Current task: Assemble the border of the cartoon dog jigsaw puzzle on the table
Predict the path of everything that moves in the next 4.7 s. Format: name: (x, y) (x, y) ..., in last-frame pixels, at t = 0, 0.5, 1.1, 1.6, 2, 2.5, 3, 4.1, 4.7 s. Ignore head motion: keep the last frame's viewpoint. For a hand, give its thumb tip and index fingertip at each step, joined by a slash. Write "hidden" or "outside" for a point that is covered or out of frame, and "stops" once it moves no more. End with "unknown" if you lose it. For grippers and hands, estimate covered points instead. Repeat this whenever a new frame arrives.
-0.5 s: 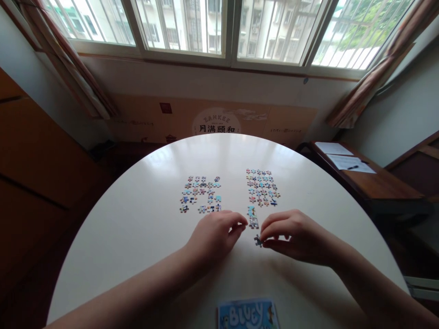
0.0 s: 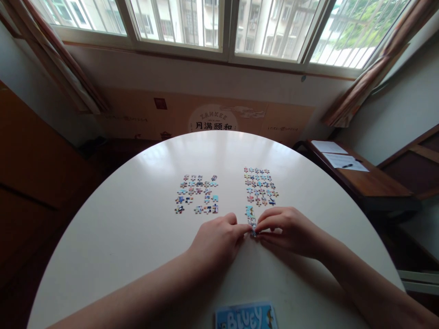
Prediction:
left hand: (243, 236)/(252, 234) (245, 238)/(251, 236) (240, 237)/(249, 232) (243, 238)/(247, 242) (247, 238)/(248, 245) (246, 242)/(246, 244) (243, 241)/(247, 243) (237, 233)/(240, 241) (209, 219)/(216, 226)
right hand: (259, 238)/(255, 237) (261, 236)/(254, 236) (263, 226)/(258, 227) (265, 231)/(261, 233) (265, 234)/(262, 234) (263, 236)/(263, 233) (268, 232)/(265, 233) (267, 224)/(282, 230) (269, 219)/(295, 229)

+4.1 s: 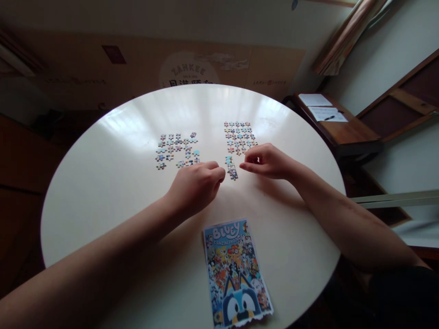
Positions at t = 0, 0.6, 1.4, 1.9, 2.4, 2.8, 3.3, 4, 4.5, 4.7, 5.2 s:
orange multicolored jigsaw piece: (171, 149) (171, 149) (171, 149) (171, 149) (171, 149) (167, 153) (166, 153) (163, 142) (217, 188) (219, 189) (222, 192)
left hand: (214, 178)/(218, 185) (180, 165)/(190, 171) (119, 135)/(135, 141) (125, 133)/(140, 137) (163, 148)/(166, 150) (167, 151)/(167, 153) (167, 152)/(166, 154) (163, 143)/(162, 145) (215, 187)/(223, 191) (221, 189)/(228, 188) (215, 194)/(220, 196)
right hand: (241, 167)/(254, 171) (241, 162)/(263, 167) (241, 161)/(260, 169) (241, 163)/(260, 169) (240, 162)/(259, 169) (240, 161)/(259, 169) (240, 162)/(259, 169) (241, 159)/(259, 169) (240, 156)/(258, 164) (241, 157)/(260, 164) (240, 173)/(235, 174)

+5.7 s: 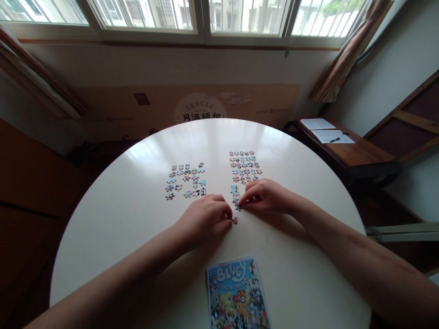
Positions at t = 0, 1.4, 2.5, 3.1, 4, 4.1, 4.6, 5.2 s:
orange multicolored jigsaw piece: (235, 220) (238, 211) stops
left hand: (228, 221)/(231, 222) (235, 214)/(236, 219) (224, 207)/(215, 216) (207, 190)/(195, 207) (203, 185)/(209, 196) (202, 185)/(210, 196) (204, 187)/(213, 197) (202, 187)/(214, 196)
right hand: (244, 207)/(239, 208) (242, 210)/(238, 208) (248, 197)/(264, 198) (264, 181)/(274, 185) (267, 178)/(254, 179) (268, 179)/(256, 183) (269, 179)/(256, 180) (270, 173)/(257, 166)

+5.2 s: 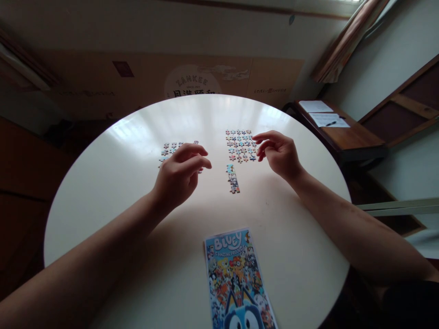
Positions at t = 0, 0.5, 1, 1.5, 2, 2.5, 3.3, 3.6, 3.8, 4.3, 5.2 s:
left hand: (196, 162)/(209, 172) (192, 164)/(206, 173) (190, 160)/(207, 170) (194, 161)/(202, 177) (168, 164)/(178, 176) (77, 114)/(111, 153) (151, 144)/(158, 140) (147, 149)/(156, 139) (146, 148)/(158, 140) (151, 150)/(160, 148) (157, 173)/(153, 181)
right hand: (267, 151)/(253, 142) (269, 154)/(256, 152) (264, 152)/(251, 151) (265, 153)/(253, 153) (266, 157)/(255, 158) (266, 158)/(254, 160) (260, 157)/(253, 163) stops

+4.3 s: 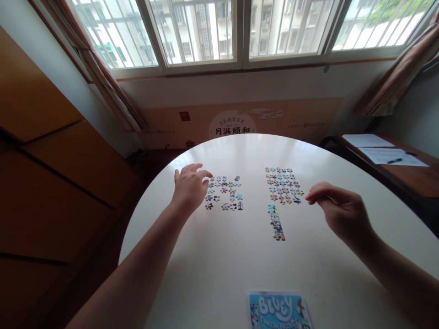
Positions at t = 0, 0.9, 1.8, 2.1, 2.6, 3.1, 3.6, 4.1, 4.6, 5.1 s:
dark multicolored jigsaw piece: (211, 185) (211, 185) (211, 185) (211, 185) (211, 185) (206, 186) (199, 188) (201, 183) (268, 216) (275, 222)
left hand: (206, 180)/(212, 178) (209, 201)/(205, 209) (199, 179)/(204, 181) (195, 179)/(202, 180) (195, 184)/(203, 183) (196, 188)/(206, 186) (195, 190)/(201, 190) (203, 185)/(202, 186) (269, 218)/(267, 214) (277, 226)/(273, 223)
right hand: (316, 200)/(308, 203) (314, 201)/(307, 204) (311, 201)/(306, 205) (312, 201)/(306, 205) (312, 202)/(306, 207) (312, 202)/(305, 206) (312, 202)/(306, 206) (309, 203)/(302, 208) (294, 215)/(284, 215) (283, 231)/(282, 234)

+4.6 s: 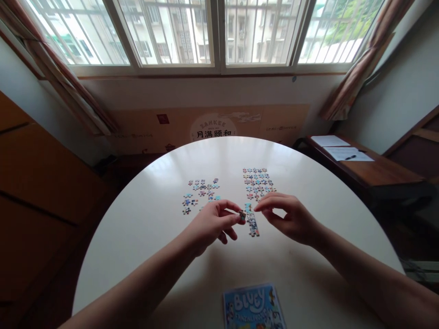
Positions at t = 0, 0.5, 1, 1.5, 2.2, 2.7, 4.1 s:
dark multicolored jigsaw piece: (242, 217) (249, 222) (254, 230) (260, 238) (256, 238) (257, 240) (257, 234)
left hand: (243, 218)/(241, 215) (251, 225)/(248, 223) (256, 230)/(253, 230) (240, 227)/(250, 228) (244, 234)/(254, 237) (245, 234)/(254, 238) (245, 227)/(253, 228)
right hand: (264, 213)/(255, 214) (255, 229)/(254, 232) (259, 232)/(256, 234) (267, 241)/(262, 242) (263, 244)/(257, 244) (268, 238)/(266, 236) (265, 237)/(268, 236)

